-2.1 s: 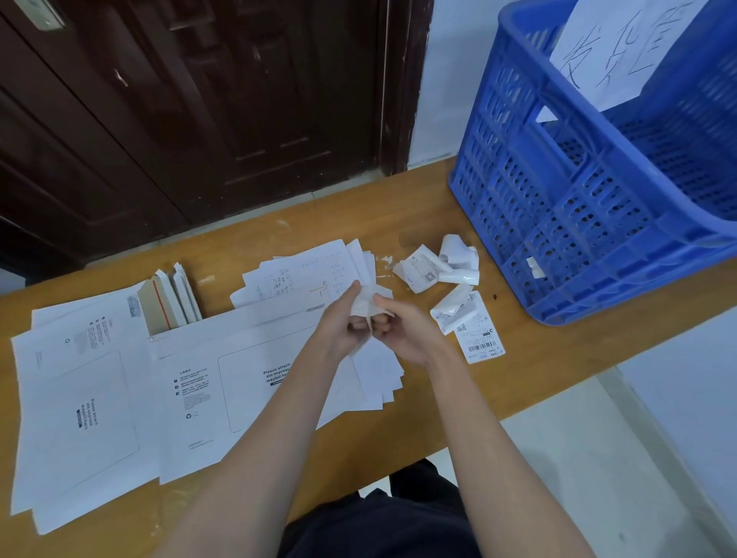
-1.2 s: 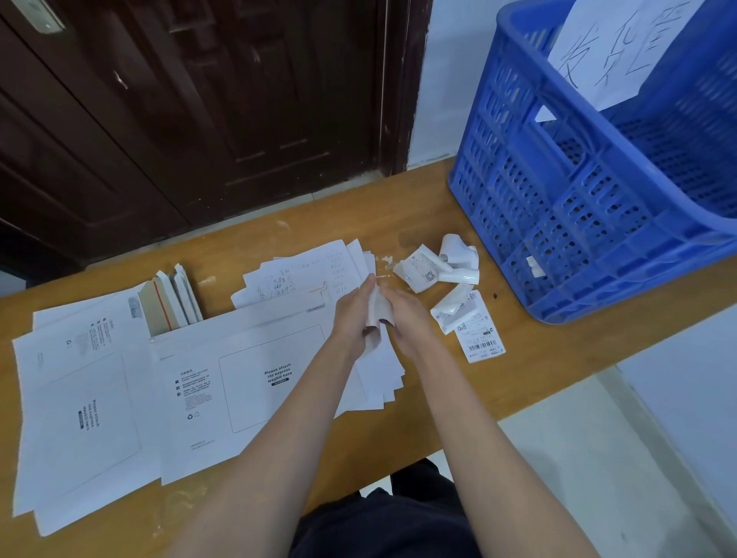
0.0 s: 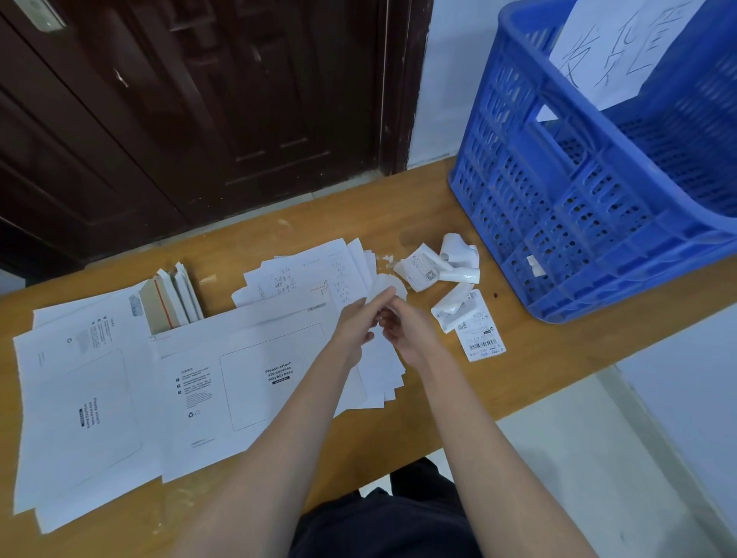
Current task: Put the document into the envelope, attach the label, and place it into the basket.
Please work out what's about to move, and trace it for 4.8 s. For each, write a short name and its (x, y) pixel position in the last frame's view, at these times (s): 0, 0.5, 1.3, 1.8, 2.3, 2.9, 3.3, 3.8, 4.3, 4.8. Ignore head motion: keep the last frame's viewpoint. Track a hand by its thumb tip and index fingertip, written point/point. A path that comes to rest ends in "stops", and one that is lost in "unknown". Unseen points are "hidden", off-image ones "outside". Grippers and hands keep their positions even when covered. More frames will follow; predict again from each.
printed shipping label: (386, 290) (386, 294) (375, 321) (371, 326) (368, 332) (354, 334) (352, 334) (352, 333) (338, 336) (329, 347)
white label backing paper: hidden hidden hidden (393, 317) (390, 326) (389, 330) (390, 332) (395, 329) (391, 336) (386, 344)
left hand: (394, 286)/(392, 309) (375, 294)/(380, 306) (357, 276)/(378, 304) (362, 292)/(364, 311) (354, 300)/(349, 319) (339, 305)/(328, 322) (332, 305)/(322, 321) (323, 304)/(317, 320) (312, 308)/(303, 326) (308, 316)/(294, 334)
right hand: (381, 299)/(374, 311) (383, 299)/(380, 306) (384, 295)/(386, 300) (381, 304)/(381, 311) (389, 305)/(391, 324) (395, 311)/(402, 334) (404, 312)/(409, 334) (419, 313)/(417, 330) (411, 318)/(414, 338) (400, 322)/(407, 345)

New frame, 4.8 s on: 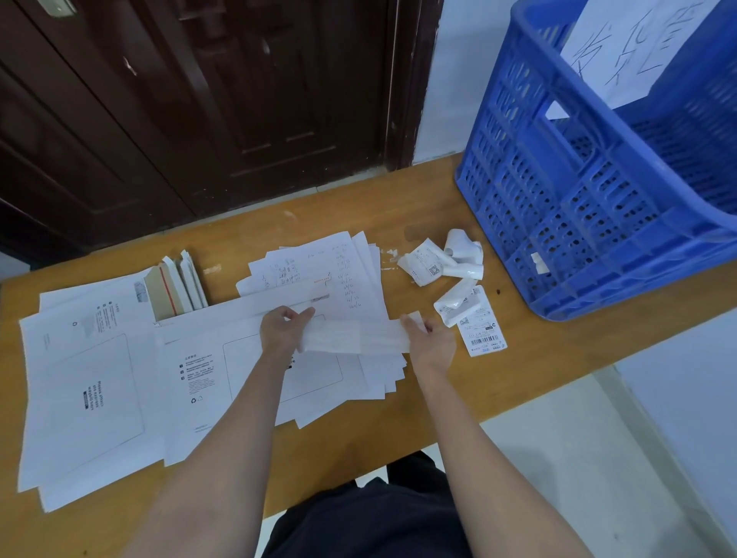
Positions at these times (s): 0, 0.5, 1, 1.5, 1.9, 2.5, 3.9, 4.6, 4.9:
printed shipping label: (332, 337) (326, 342) (327, 340) (337, 334) (337, 315) (332, 305) (296, 359) (280, 348) (281, 355)
white label backing paper: (388, 336) (386, 342) (389, 340) (406, 334) (430, 325) (440, 303) stops
left hand: (311, 307)/(298, 323) (307, 312)/(293, 328) (301, 312)/(289, 328) (296, 305)/(291, 320) (296, 292)/(293, 306) (311, 276)/(318, 298) (292, 388)/(287, 342) (267, 361)/(263, 328) (271, 370)/(268, 332)
right hand: (403, 315)/(409, 338) (402, 318)/(409, 336) (409, 321)/(413, 340) (441, 326)/(438, 337) (471, 325)/(469, 334) (457, 296)/(479, 306) (304, 334)/(313, 331) (293, 323)/(297, 336) (295, 326)/(298, 329)

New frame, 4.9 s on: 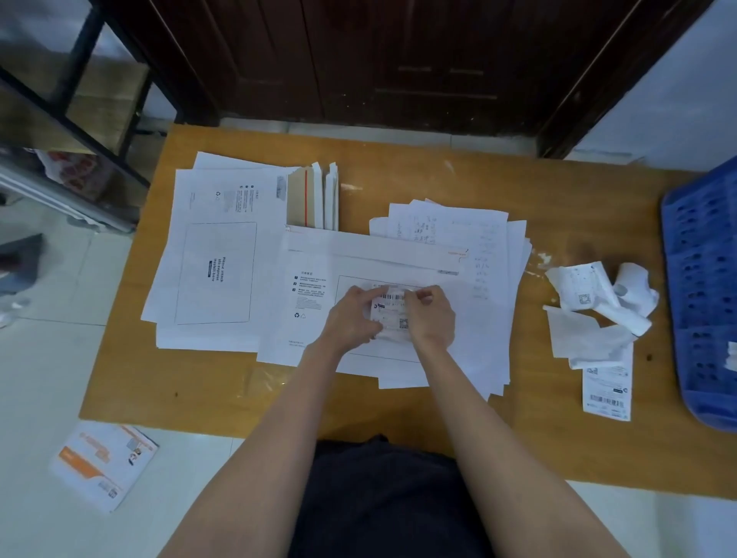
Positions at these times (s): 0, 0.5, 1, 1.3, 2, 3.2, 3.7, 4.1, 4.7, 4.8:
left hand: (377, 324)/(386, 285) (370, 322)/(384, 282) (371, 321)/(384, 281) (371, 322)/(383, 281) (370, 322)/(383, 281) (374, 319)/(371, 277) (374, 319)/(367, 294) (366, 322)/(373, 312) (375, 351)/(360, 334) (373, 354)/(358, 335)
right hand: (415, 292)/(416, 295) (419, 286)/(414, 295) (419, 286)/(416, 296) (419, 286)/(416, 297) (392, 287)/(428, 299) (412, 290)/(425, 300) (402, 307)/(421, 303) (394, 319)/(419, 304) (396, 339)/(419, 310) (394, 344)/(420, 309)

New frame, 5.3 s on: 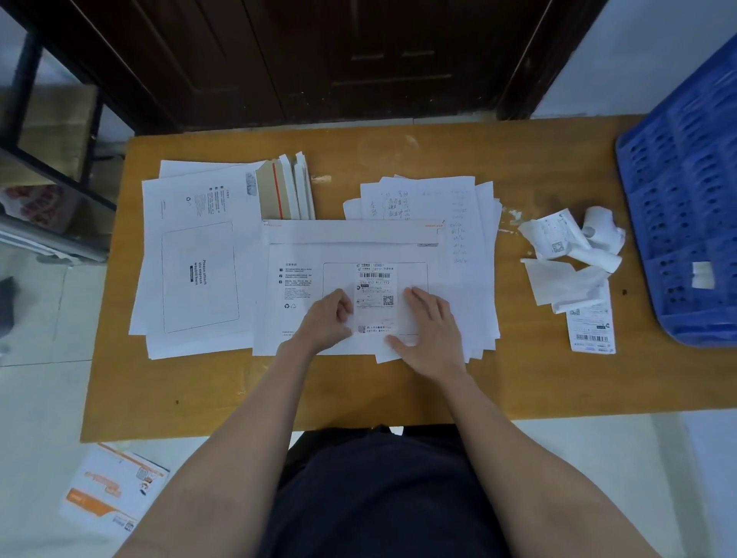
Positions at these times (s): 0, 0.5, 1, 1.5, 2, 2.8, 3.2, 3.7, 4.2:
printed shipping label: (375, 297) (375, 297) (385, 293) (400, 294) (427, 286) hidden hidden hidden hidden
white and orange express envelope: (351, 286) (351, 286) (351, 293) (353, 285) (381, 270) (464, 212) (434, 275) (470, 239) outside
left hand: (345, 332)/(349, 314) (406, 314)/(414, 283) (433, 295)/(423, 274) (463, 276)/(423, 256) (474, 268)/(462, 219) (446, 175)/(479, 134) (361, 264)/(348, 250) (391, 204)/(380, 186) outside
right hand: (388, 331)/(410, 288) (419, 306)/(459, 293) (440, 304)/(447, 295) (467, 292)/(450, 280) (461, 293)/(451, 289) (523, 260)/(485, 268) (532, 275)/(534, 282) (603, 235)/(608, 241) outside

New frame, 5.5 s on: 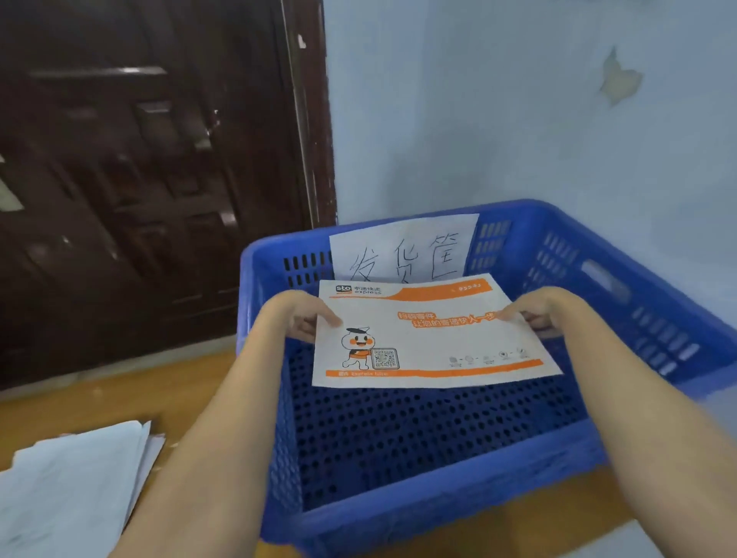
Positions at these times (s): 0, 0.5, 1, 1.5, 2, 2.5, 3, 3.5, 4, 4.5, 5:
white and orange express envelope: (424, 330) (412, 361) (408, 375) (406, 379) (403, 375) (403, 375) (403, 375) hidden hidden hidden hidden
left hand: (339, 329)/(335, 322) (347, 376)/(335, 377) (351, 394)/(339, 394) (352, 393)/(331, 401) (365, 349)/(344, 377) (259, 251)/(247, 283) outside outside outside outside outside
right hand: (495, 322)/(514, 318) (466, 344)/(472, 341) (457, 360)/(467, 359) (453, 364)/(474, 361) (451, 334)/(463, 340) (373, 252)/(387, 264) outside outside outside outside outside

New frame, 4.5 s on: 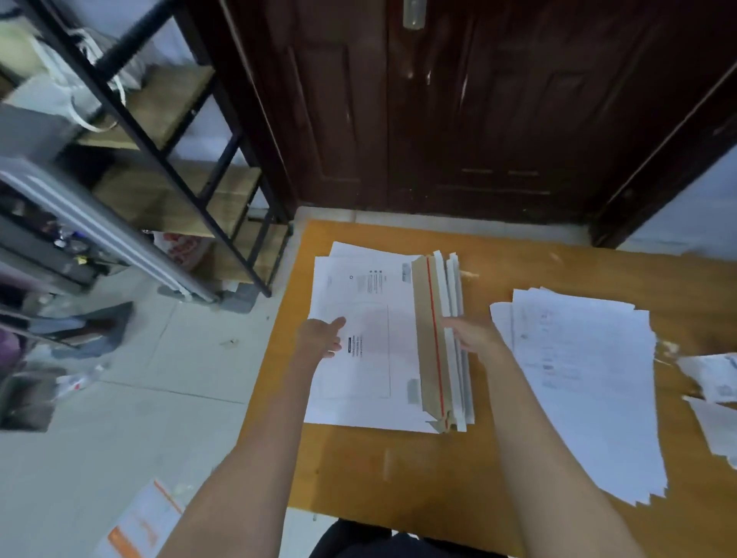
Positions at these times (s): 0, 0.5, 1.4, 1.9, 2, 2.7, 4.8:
white envelope with open brown flap: (373, 339) (371, 338) (437, 354) (485, 378) (484, 376) (472, 369) (455, 339)
left hand: (342, 318)/(338, 336) (328, 325)/(299, 324) (418, 320)/(379, 302) (539, 358)/(489, 322) (523, 352)/(503, 324) (497, 324)/(509, 310) (467, 325)/(485, 282)
right hand: (435, 317)/(447, 329) (433, 327)/(437, 332) (500, 341)/(498, 336) (538, 365)/(529, 356) (532, 365)/(524, 356) unknown

